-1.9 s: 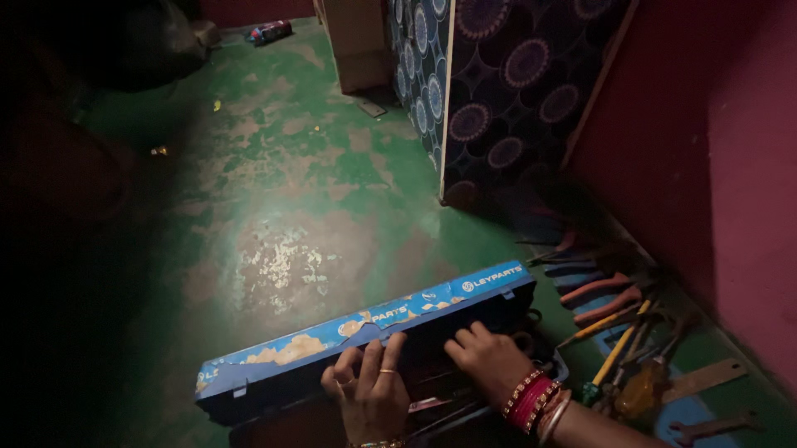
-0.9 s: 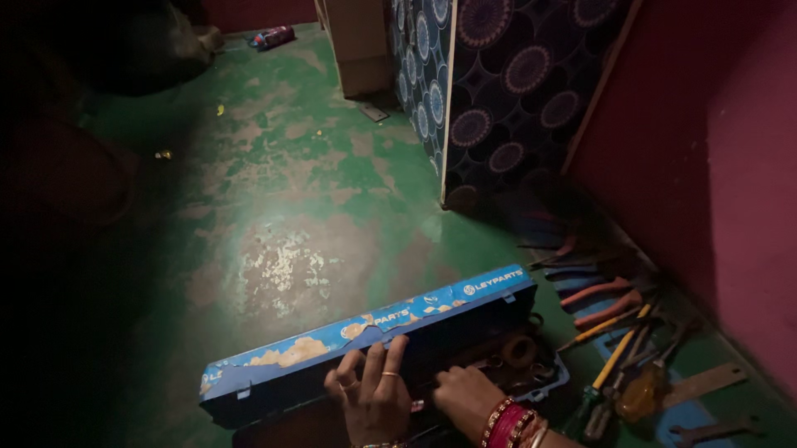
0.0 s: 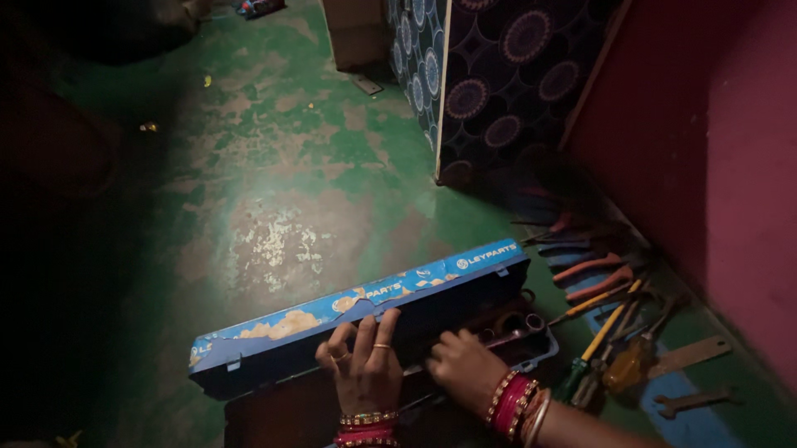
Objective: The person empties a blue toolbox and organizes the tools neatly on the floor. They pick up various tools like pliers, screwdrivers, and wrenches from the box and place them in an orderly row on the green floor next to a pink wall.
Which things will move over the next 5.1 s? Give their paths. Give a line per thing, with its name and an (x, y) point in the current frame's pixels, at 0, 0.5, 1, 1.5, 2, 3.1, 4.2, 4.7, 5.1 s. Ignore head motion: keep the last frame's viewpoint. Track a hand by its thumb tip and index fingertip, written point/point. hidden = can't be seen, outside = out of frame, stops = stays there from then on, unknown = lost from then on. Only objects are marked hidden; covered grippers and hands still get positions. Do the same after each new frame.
left hand: (379, 337)/(392, 311) (379, 339)/(393, 313) (380, 340)/(393, 315) (379, 339)/(392, 314) (423, 399)/(410, 369) (617, 439)/(613, 397) outside outside outside
right hand: (437, 373)/(437, 367) (461, 362)/(457, 358) (467, 363)/(462, 361) (498, 356)/(489, 345) (496, 362)/(515, 346) (697, 404)/(656, 370) (713, 403)/(705, 394) (709, 391)/(709, 394) (701, 383)/(697, 387)

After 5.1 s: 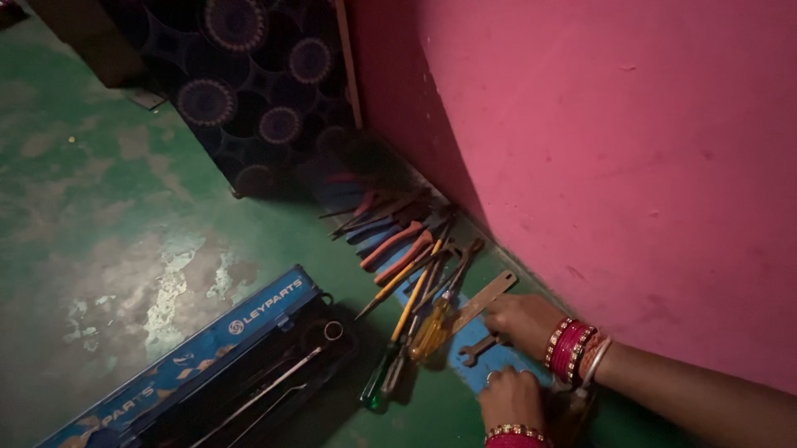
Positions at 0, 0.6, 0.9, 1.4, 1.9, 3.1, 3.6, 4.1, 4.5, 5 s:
dark open-end wrench: (483, 345) (457, 349) (420, 362) (269, 400) (250, 406) (266, 410) (273, 403) (279, 398) hidden hidden
left hand: (521, 387)/(522, 392) (451, 359)/(429, 340) (400, 367)/(404, 364) (229, 422)/(230, 411) outside/(202, 443) outside/(229, 447) (245, 433)/(248, 425) (243, 421)/(245, 411) (341, 391)/(341, 383) (482, 414)/(478, 397)
right hand: (499, 325)/(498, 330) (472, 341)/(465, 325) (436, 361)/(437, 349) (300, 381)/(286, 371) (303, 369)/(301, 354) (327, 360)/(322, 362) (329, 364)/(326, 356) (332, 357)/(331, 354) (384, 372)/(373, 364) (506, 393)/(501, 387)

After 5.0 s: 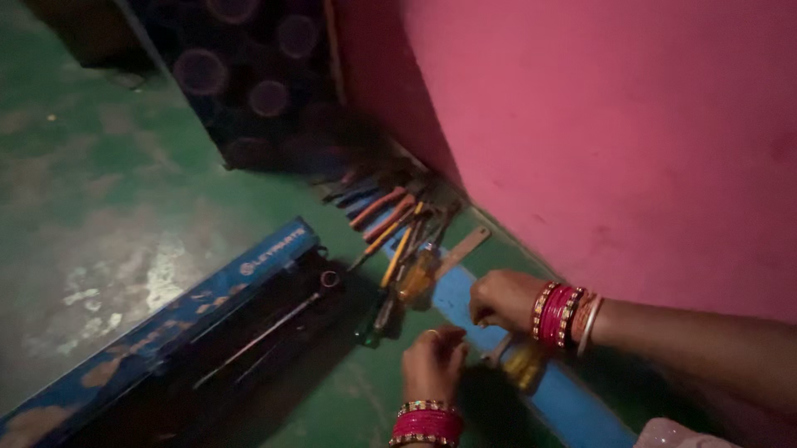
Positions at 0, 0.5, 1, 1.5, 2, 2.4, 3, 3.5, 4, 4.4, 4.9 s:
steel open-end wrench: (501, 347) (510, 335) (511, 333) (496, 324) (446, 310) (248, 396) (182, 384) (170, 387) (181, 381) (221, 353) (150, 418)
left hand: (463, 345)/(459, 332) (487, 359)/(480, 349) (486, 355)/(477, 343) (474, 336)/(473, 335) (421, 321)/(422, 316) (223, 414)/(228, 406) (181, 405)/(176, 386) (166, 420)/(168, 409) (182, 398)/(194, 383) (192, 384)/(215, 360) outside
right hand: (484, 326)/(480, 322) (512, 322)/(507, 317) (515, 331)/(510, 324) (507, 323)/(505, 317) (467, 312)/(464, 301) (319, 359)/(311, 351) (259, 362)/(248, 343) (237, 358)/(229, 342) (248, 342)/(233, 334) (293, 315)/(290, 303) (205, 384)/(204, 374)

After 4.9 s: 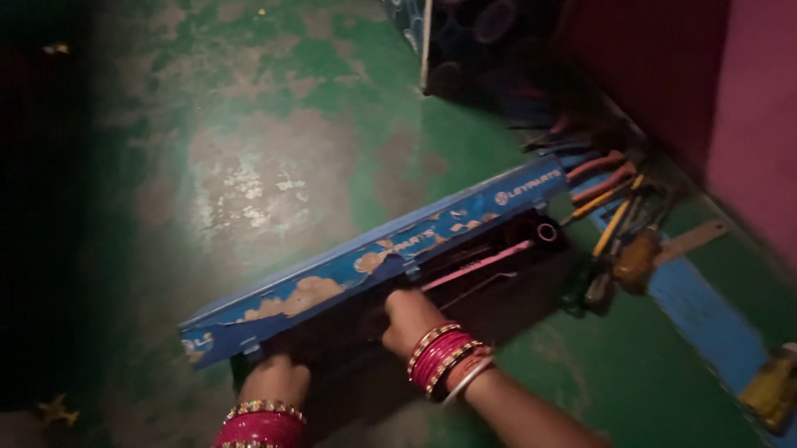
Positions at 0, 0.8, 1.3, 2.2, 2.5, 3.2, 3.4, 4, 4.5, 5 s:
yellow tester screwdriver: (766, 386) (766, 386) (766, 386) (766, 386) (766, 386) (766, 386) (766, 386) hidden hidden (796, 321)
left hand: (297, 383)/(287, 389) (297, 381)/(292, 387) (307, 369)/(304, 375) (312, 377)/(310, 386) (317, 375)/(312, 375) (441, 332)/(431, 309) (500, 300)/(487, 292) (678, 268)/(667, 267) (726, 330)/(715, 316) (742, 345)/(729, 340)
right hand: (390, 325)/(386, 315) (366, 354)/(376, 354) (371, 352)/(375, 352) (376, 340)/(374, 334) (385, 362)/(388, 360) (444, 306)/(440, 292) (507, 284)/(504, 270) (681, 268)/(680, 255) (757, 323)/(749, 311) (759, 334)/(747, 321)

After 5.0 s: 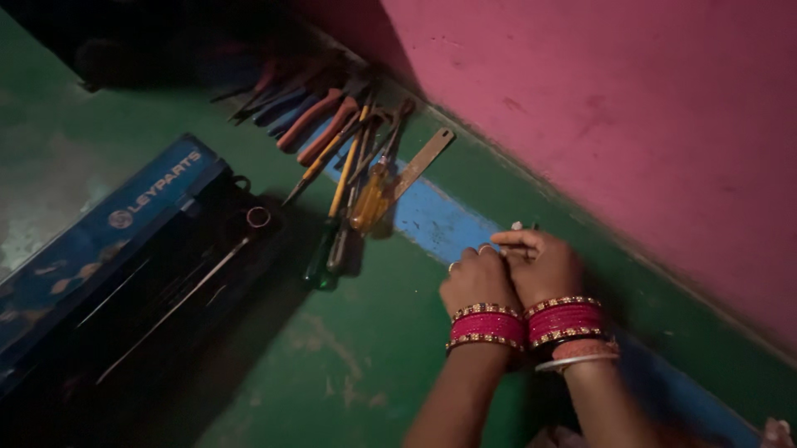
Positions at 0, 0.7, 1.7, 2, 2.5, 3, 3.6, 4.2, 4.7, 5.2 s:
yellow tester screwdriver: (516, 231) (417, 237) (76, 404) outside hidden hidden hidden hidden hidden hidden
left hand: (497, 266)/(489, 263) (418, 259)/(407, 247) (76, 426)/(65, 398) outside/(23, 446) outside outside outside outside (18, 440)/(10, 443) (189, 331)/(182, 310)
right hand: (506, 249)/(496, 239) (432, 221)/(446, 196) (122, 377)/(134, 339) (72, 416)/(69, 387) (108, 408)/(124, 388) (155, 408)/(169, 410) (100, 391)/(98, 388) (107, 397)/(105, 388) (77, 416)/(68, 406) (225, 319)/(204, 305)

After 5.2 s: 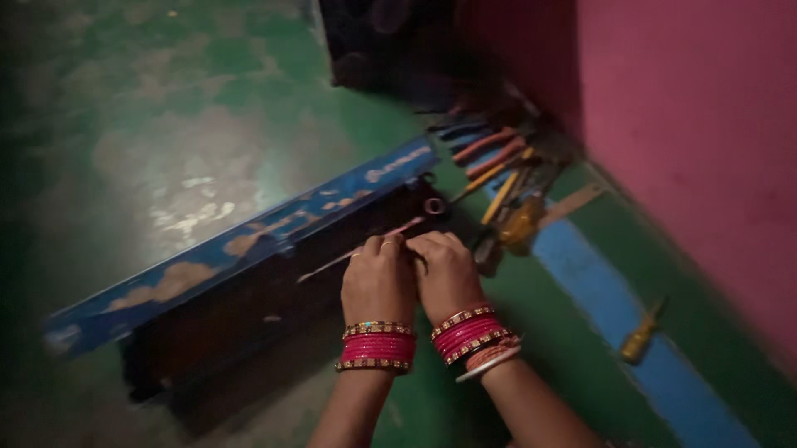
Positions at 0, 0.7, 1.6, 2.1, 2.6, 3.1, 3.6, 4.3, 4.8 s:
small yellow-handled screwdriver: (643, 333) (643, 333) (652, 305) (609, 296) (470, 254) (351, 267) (269, 293) (264, 299) (259, 310)
left hand: (401, 253)/(399, 237) (584, 276)/(579, 264) (606, 306)/(610, 296) (589, 286)/(577, 274) (464, 244)/(461, 242) (303, 283)/(314, 271) (226, 310)/(236, 305) (206, 341)/(206, 334) (197, 342)/(199, 346)
right hand: (418, 257)/(409, 241) (590, 285)/(585, 266) (632, 306)/(670, 295) (604, 282)/(637, 258) (482, 257)/(469, 247) (358, 272)/(358, 249) (302, 286)/(299, 269) (319, 284)/(309, 283) (304, 300)/(304, 293)

